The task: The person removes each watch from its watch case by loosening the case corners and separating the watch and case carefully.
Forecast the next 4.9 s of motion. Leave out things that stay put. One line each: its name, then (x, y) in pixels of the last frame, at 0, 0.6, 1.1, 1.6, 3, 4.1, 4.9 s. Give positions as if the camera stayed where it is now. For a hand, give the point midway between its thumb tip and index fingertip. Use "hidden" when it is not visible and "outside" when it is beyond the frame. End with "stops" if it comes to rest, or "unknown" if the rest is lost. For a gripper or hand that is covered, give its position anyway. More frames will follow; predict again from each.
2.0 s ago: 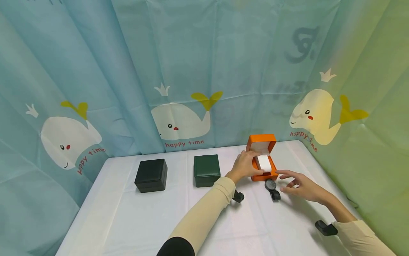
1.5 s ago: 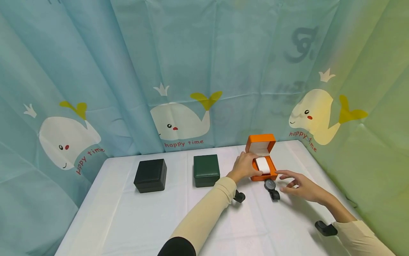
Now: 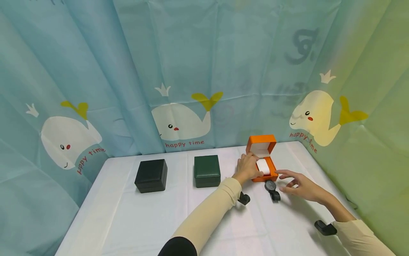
left hand: (261, 167) (262, 165) (260, 166) (249, 166) (214, 163) (197, 169) (195, 172)
right hand: (278, 181) (277, 180) (276, 177) (272, 173) (248, 167) (229, 165) (218, 166)

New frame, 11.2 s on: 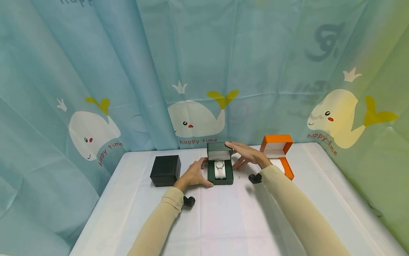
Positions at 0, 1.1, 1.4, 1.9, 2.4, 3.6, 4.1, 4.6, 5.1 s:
right hand: (227, 144) (228, 140) (229, 142) (233, 149) (230, 158) (227, 167) stops

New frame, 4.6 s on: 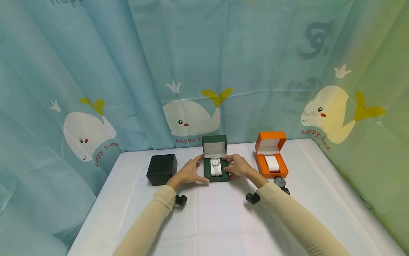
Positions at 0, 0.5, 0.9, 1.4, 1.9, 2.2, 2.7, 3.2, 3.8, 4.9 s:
left hand: (206, 168) (204, 167) (207, 167) (213, 167) (215, 167) (215, 167) (215, 167) (215, 167) (215, 161) (215, 162)

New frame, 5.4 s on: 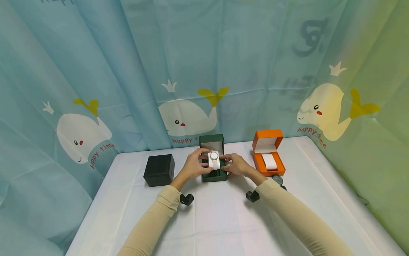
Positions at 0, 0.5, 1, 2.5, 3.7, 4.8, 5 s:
right hand: (220, 164) (221, 160) (219, 156) (213, 156) stops

